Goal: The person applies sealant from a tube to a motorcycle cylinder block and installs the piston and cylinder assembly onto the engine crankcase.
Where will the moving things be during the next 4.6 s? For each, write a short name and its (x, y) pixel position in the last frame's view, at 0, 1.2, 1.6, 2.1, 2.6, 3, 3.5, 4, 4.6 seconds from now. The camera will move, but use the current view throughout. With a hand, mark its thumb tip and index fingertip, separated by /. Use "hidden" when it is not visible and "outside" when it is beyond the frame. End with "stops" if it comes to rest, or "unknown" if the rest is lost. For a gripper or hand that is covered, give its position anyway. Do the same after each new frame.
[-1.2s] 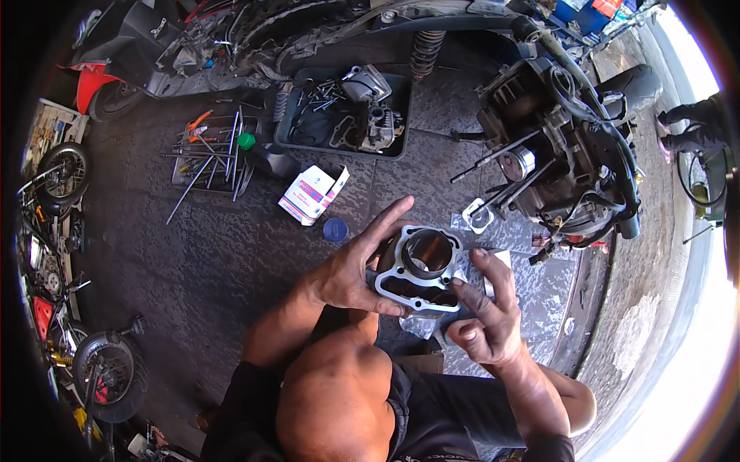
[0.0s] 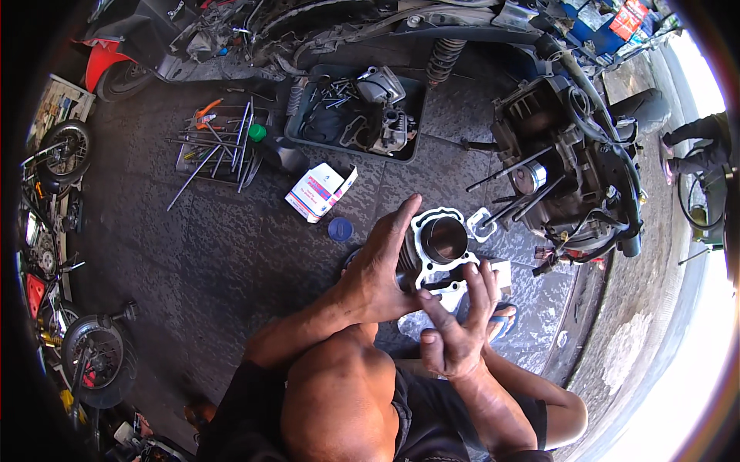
finned silver cylinder block: (435, 254) (426, 253) (420, 250) (383, 249) (358, 252) (382, 255) (409, 269) (395, 278) (405, 271)
squeeze bottle with red nozzle: (590, 259) (590, 259) (590, 259) (590, 259) (590, 259) (599, 268) (687, 303) hidden (665, 282)
left hand: (433, 291)/(408, 196) (429, 292)/(403, 198) (430, 302)/(397, 170) (359, 224)/(390, 216) (333, 291)/(346, 263) (354, 318)/(361, 260) (404, 290)/(402, 208) (390, 321)/(385, 219) (399, 300)/(391, 208)
right hand: (418, 331)/(420, 295) (439, 301)/(461, 250) (440, 286)/(439, 241) (487, 263)/(482, 256) (579, 264)/(568, 260) (587, 275)/(585, 261) (656, 330)/(661, 295) (551, 326)/(582, 267) (590, 273)/(590, 247)

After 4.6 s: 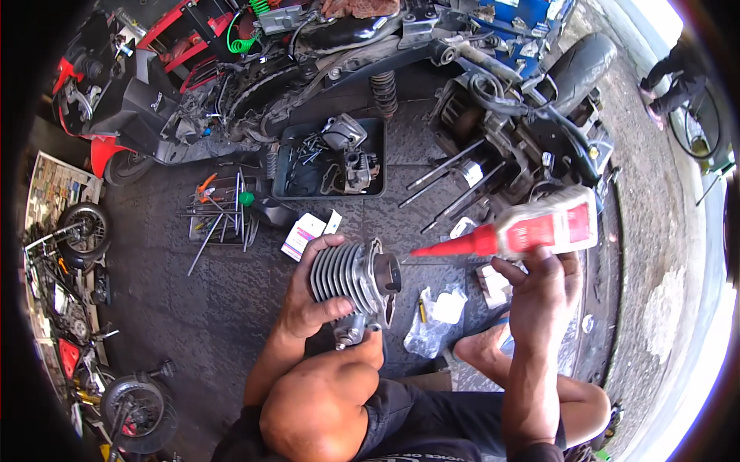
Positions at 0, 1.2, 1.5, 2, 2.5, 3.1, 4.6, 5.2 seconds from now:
finned silver cylinder block: (355, 285) (360, 281) (359, 277) (365, 281) (371, 286) (368, 294) hidden hidden
squeeze bottle with red nozzle: (534, 229) (562, 170) (602, 214) (552, 279) (559, 278) stops
left hand: (347, 308)/(339, 238) (350, 277)/(349, 243) (344, 269)/(345, 241) (346, 276)/(353, 244) (352, 280)/(373, 236) (356, 295)/(383, 241) unknown
right hand: (539, 248)/(541, 222) (550, 184)/(575, 169) (607, 232)/(602, 214) (554, 281)/(541, 280) (496, 301)/(491, 292) (420, 338)/(396, 305) (484, 223)/(493, 167) (468, 240)/(491, 192)

